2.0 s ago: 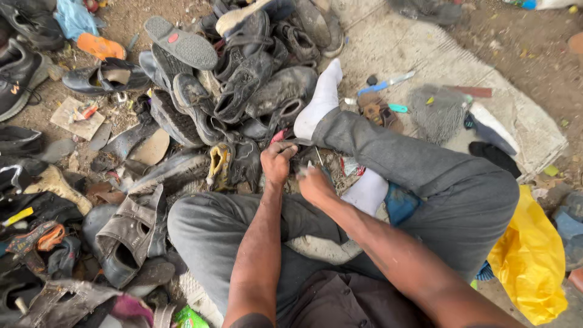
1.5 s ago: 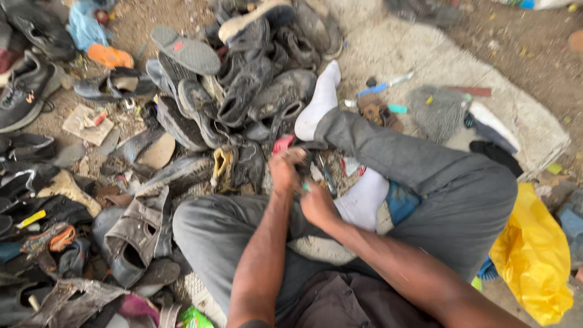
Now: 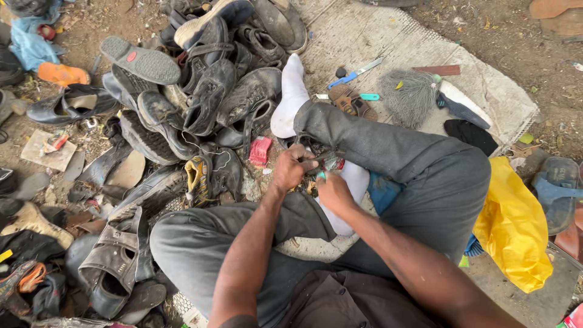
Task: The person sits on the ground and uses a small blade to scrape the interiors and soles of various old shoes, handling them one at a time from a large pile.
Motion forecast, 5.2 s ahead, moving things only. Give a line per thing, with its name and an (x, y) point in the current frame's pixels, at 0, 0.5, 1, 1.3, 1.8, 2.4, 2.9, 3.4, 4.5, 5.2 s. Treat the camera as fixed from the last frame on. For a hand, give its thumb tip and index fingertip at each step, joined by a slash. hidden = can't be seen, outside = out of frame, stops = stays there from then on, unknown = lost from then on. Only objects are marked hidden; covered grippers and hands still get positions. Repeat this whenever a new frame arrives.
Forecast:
knife with teal handle: (321, 174) (313, 172) (306, 173) (305, 174) (311, 176) (306, 170) (300, 165) (294, 172) (303, 178) (315, 202)
dark worn strap sandal: (314, 155) (314, 149) (311, 136) (311, 139) (310, 149) (298, 146) (284, 146) (275, 151) (284, 153) (293, 153)
left hand: (316, 166)/(312, 160) (316, 154)/(313, 152) (310, 137)/(307, 134) (304, 133)/(303, 131) (301, 168)/(304, 164) (295, 161)/(288, 160) (286, 148)/(280, 151) (274, 150)/(272, 153) (296, 169)/(290, 167) (298, 155)/(293, 151)
right hand: (319, 176)/(323, 178) (310, 178)/(314, 179) (305, 184)/(307, 183) (299, 177)/(296, 182) (308, 177)/(309, 183) (304, 174)/(308, 176) (298, 168)/(302, 169) (295, 180)/(298, 182) (301, 180)/(307, 183) (314, 206)/(318, 207)

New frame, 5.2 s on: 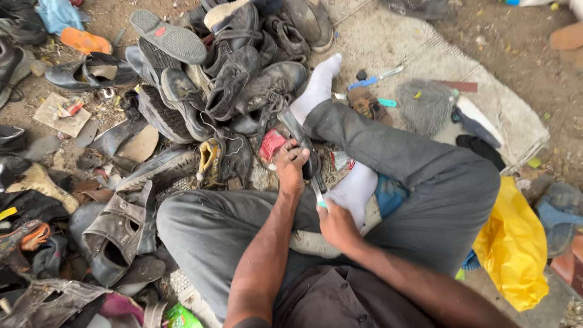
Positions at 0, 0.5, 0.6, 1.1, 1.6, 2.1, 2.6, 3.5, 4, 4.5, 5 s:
knife with teal handle: (320, 199) (321, 200) (320, 194) (322, 166) (301, 174) (293, 160) (303, 173) (333, 176) (337, 182) (314, 161) (476, 23)
dark worn strap sandal: (302, 149) (305, 152) (307, 154) (295, 160) (291, 161) (289, 153) (291, 158) (306, 158) (302, 148) (287, 162) hidden
dark sandal strap piece: hidden hidden hidden hidden hidden hidden hidden (282, 160) (225, 170) hidden hidden
left hand: (307, 151)/(302, 147) (299, 153)/(298, 144) (298, 154)/(298, 143) (288, 165)/(281, 161) (283, 162)/(272, 172) (283, 164)/(269, 165) (277, 170)/(267, 172) (305, 174)/(284, 169) (213, 192)/(214, 194) (120, 218)/(131, 214) (235, 128)/(232, 126)
right hand: (319, 202)/(323, 203) (319, 204)/(323, 199) (318, 202)/(322, 200) (325, 183)/(327, 168) (318, 183)/(311, 172) (303, 167)/(301, 165) (313, 177)/(310, 175) (334, 179)/(334, 168) (334, 190)/(332, 182) (298, 174)/(301, 174) (443, 22)/(428, 17)

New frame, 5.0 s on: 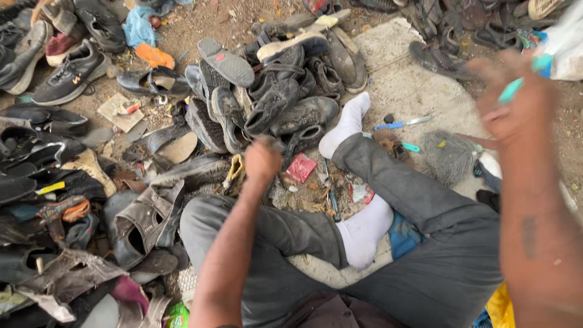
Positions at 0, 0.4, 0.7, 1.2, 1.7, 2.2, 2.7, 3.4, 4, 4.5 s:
knife with teal handle: (519, 84) (349, 206) (368, 186) (362, 189) (344, 199) (316, 175) (312, 180) (309, 197) (302, 202) (332, 195)
small dusty black shoe: (303, 138) (304, 125) (295, 144) (297, 175) (307, 167) (314, 163) (315, 161) (313, 160) (317, 169) (329, 157)
left hand: (276, 143)/(274, 141) (310, 137)/(307, 131) (293, 169)/(296, 161) (308, 186)/(297, 182) (303, 174)/(302, 170) (308, 174)/(300, 172) (305, 171)/(298, 172) (304, 169)/(295, 170) (304, 165)/(297, 167) (332, 171)/(325, 164)
right hand: (488, 78)/(473, 73) (342, 211)/(336, 210) (356, 196)/(350, 196) (359, 197)/(354, 199) (343, 205)/(343, 201) (321, 186)/(321, 182) (318, 194)/(318, 188) (309, 203)/(307, 204) (303, 204)/(305, 206) (332, 201)/(335, 202)

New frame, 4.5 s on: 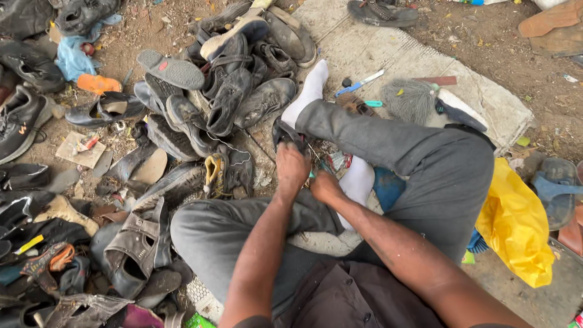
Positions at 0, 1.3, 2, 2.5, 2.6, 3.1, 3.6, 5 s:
knife with teal handle: (312, 173) (303, 175) (302, 190) (309, 179) (312, 172) (302, 172) (291, 157) (302, 160)
small dusty black shoe: (288, 138) (290, 141) (299, 146) (287, 151) (285, 150) (271, 139) (274, 136) (276, 131)
left hand: (302, 150)/(293, 146) (292, 140)/(289, 143) (293, 163)/(300, 147) (296, 164)/(296, 162) (298, 156)/(295, 154) (287, 136)/(282, 134) (276, 132)/(275, 134) (290, 155)/(280, 156)
right hand: (312, 180)/(316, 179) (304, 186)/(304, 185) (300, 195)/(301, 200) (308, 183)/(307, 186) (310, 178)/(308, 176) (300, 172)/(302, 173) (290, 163)/(291, 166) (304, 167)/(308, 175)

